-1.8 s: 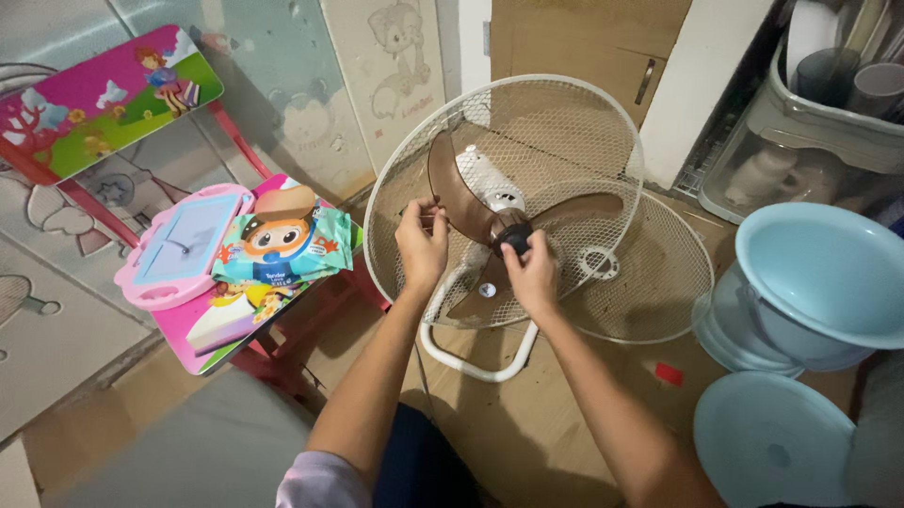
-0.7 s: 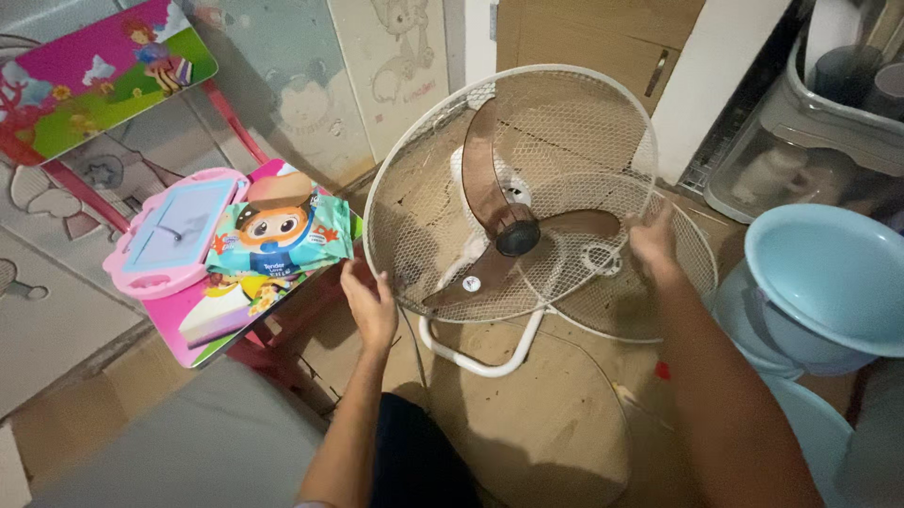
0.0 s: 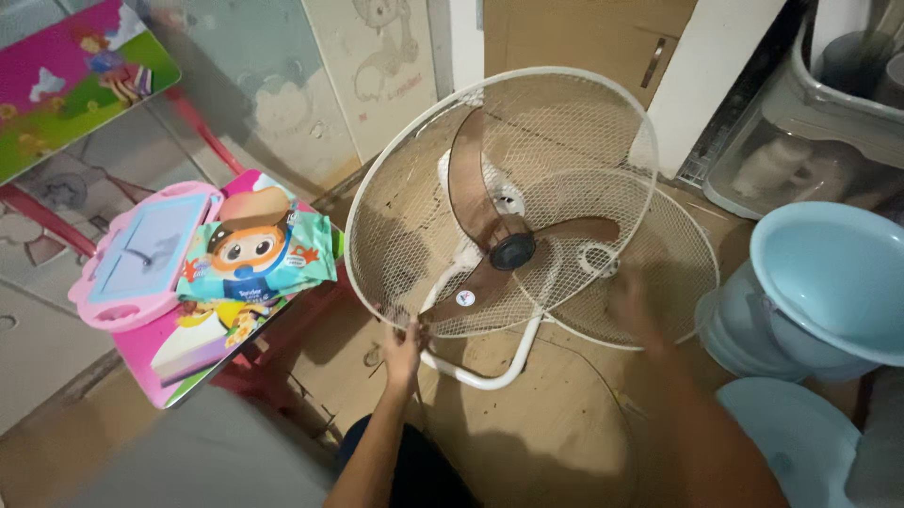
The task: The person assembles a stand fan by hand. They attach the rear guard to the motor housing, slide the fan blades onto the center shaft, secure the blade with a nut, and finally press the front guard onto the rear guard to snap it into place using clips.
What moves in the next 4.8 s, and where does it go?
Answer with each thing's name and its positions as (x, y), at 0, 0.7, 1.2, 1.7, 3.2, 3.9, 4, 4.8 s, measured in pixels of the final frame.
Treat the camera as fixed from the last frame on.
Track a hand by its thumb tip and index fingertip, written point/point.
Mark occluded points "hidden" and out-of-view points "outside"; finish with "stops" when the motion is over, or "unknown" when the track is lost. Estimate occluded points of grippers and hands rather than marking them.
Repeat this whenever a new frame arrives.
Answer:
white stand fan with rear guard and brown blades: (503, 220) (479, 228) (501, 237) stops
white mesh front guard with brown center disc: (609, 258) (609, 258) (625, 225) (642, 199) (572, 367) (593, 336) (591, 330) (594, 387)
left hand: (416, 321)/(414, 320) (394, 324)/(401, 325) (470, 355)/(471, 363) (590, 333)/(595, 291) (571, 254)/(572, 272) (459, 304)/(465, 296) (458, 284)/(456, 282) (541, 263)/(563, 217)
right hand: (616, 291)/(623, 259) (634, 306)/(643, 296) (641, 281)/(646, 287) (662, 252)/(674, 244) (590, 257)/(584, 253) (647, 215)/(634, 211) (654, 208)/(642, 209) (611, 263)/(593, 269)

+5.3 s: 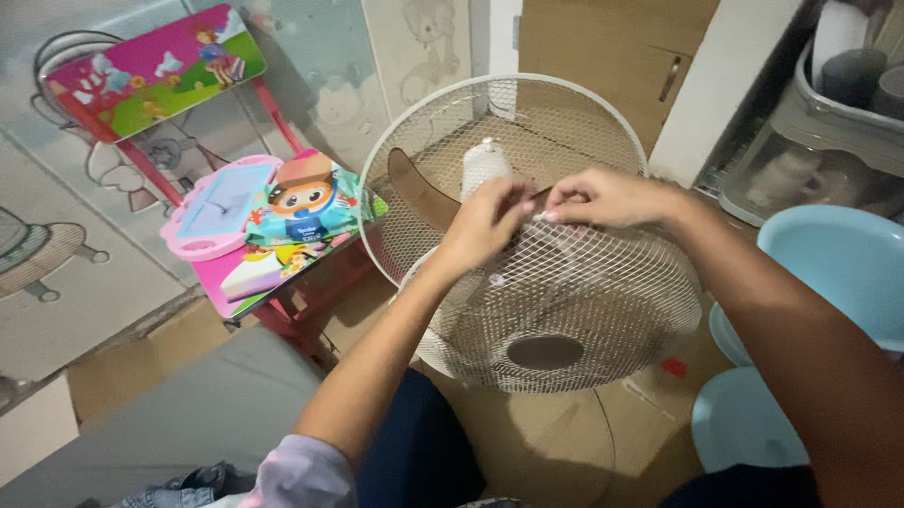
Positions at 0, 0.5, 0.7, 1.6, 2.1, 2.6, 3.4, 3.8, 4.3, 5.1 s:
white mesh front guard with brown center disc: (551, 301) (576, 282) (571, 284) (510, 223) (499, 217) (497, 228) (494, 229) (502, 217) (508, 216) (516, 212)
left hand: (525, 209)/(525, 193) (435, 259)/(436, 253) (436, 250)/(435, 243) (378, 177)/(359, 185) (354, 206)/(348, 214) (354, 215)/(352, 223) (358, 216)/(347, 206) (367, 220)/(348, 206) (447, 206)/(375, 139) (468, 185)/(407, 112)
right hand: (551, 220)/(549, 223) (651, 187)/(652, 201) (634, 190)/(634, 201) (594, 82)/(612, 87) (529, 65)/(541, 69) (520, 74)/(537, 77) (520, 95)/(555, 93) (601, 78)/(608, 77) (625, 173)/(641, 148) (650, 140)/(644, 141)

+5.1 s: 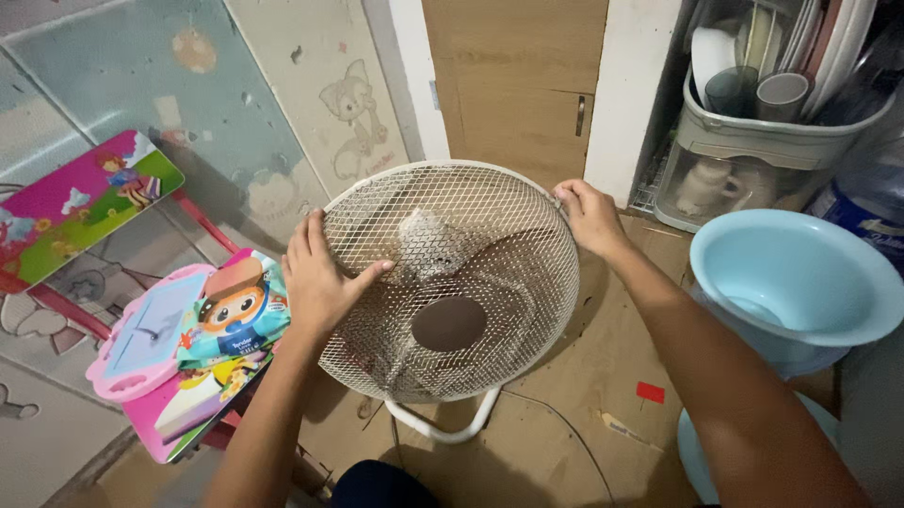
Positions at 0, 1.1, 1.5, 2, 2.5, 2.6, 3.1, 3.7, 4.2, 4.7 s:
left hand: (389, 269)/(312, 210) (491, 249)/(473, 168) (490, 248)/(473, 167) (491, 250)/(471, 170) (487, 254)/(463, 157) (488, 253)/(464, 155) (490, 250)/(459, 156) (469, 241)/(425, 162) (342, 321)/(283, 279) (352, 320)/(288, 282)
right hand: (561, 190)/(557, 191) (544, 197)/(545, 203) (563, 211)/(556, 191) (577, 212)/(575, 198) (560, 202)/(559, 193) (560, 202)/(560, 190) (571, 213)/(559, 191) (536, 210)/(549, 185) (535, 222)/(555, 197) (549, 206)/(566, 182)

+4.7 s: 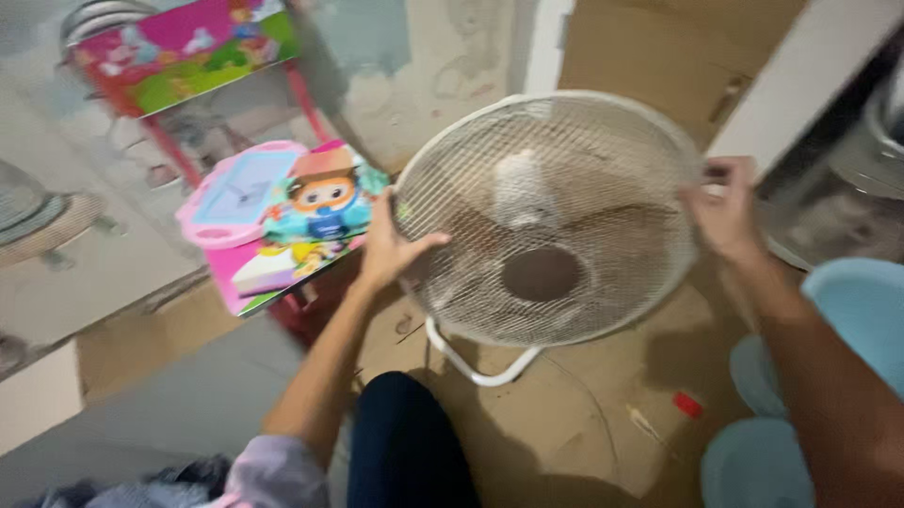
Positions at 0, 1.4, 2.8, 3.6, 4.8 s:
white stand fan with rear guard and brown blades: (533, 213) (533, 224) (600, 220) stops
white mesh front guard with brown center disc: (545, 223) (551, 235) (621, 227) stops
left hand: (445, 242)/(390, 187) (397, 266)/(402, 262) (460, 265)/(451, 247) (446, 255)/(454, 244) (454, 254)/(466, 255)
right hand: (680, 185)/(710, 164) (605, 200)/(654, 108) (696, 198)/(755, 122) (690, 195)/(748, 123) (696, 194)/(716, 168)

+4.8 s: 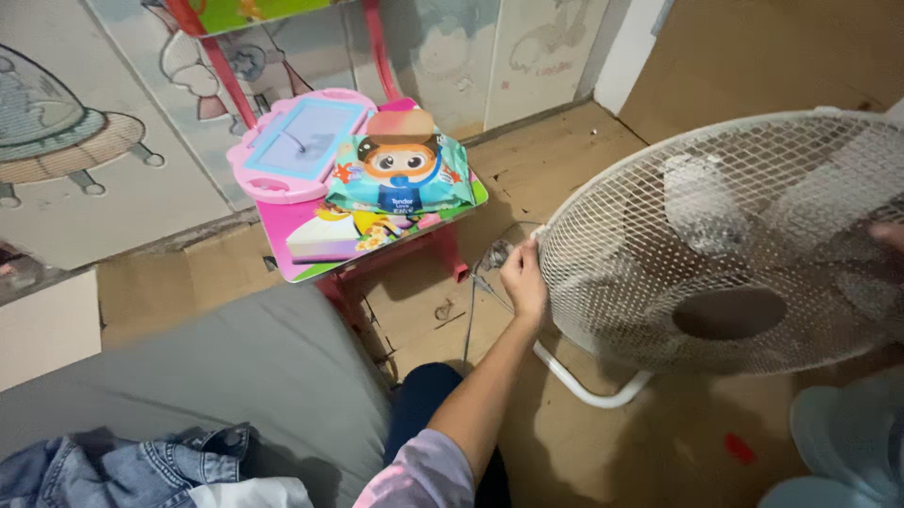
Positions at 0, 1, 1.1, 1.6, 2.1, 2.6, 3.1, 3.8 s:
white mesh front guard with brown center disc: (732, 247) (746, 255) (749, 247) (757, 250) (758, 250) (757, 247) (755, 253) (747, 246)
left hand: (530, 243)/(540, 246) (540, 252)/(539, 242) (538, 252)/(533, 235) (537, 255)/(543, 235) (536, 251)/(541, 233) (561, 279)/(538, 235) (600, 316)/(540, 252) (594, 302)/(542, 261)
right hand: (836, 225)/(861, 199) (572, 277)/(587, 207) (572, 278)/(590, 206) (573, 274)/(590, 204) (575, 270)/(594, 206) (570, 271)/(597, 201) (581, 303)/(536, 240) (559, 268)/(539, 243)

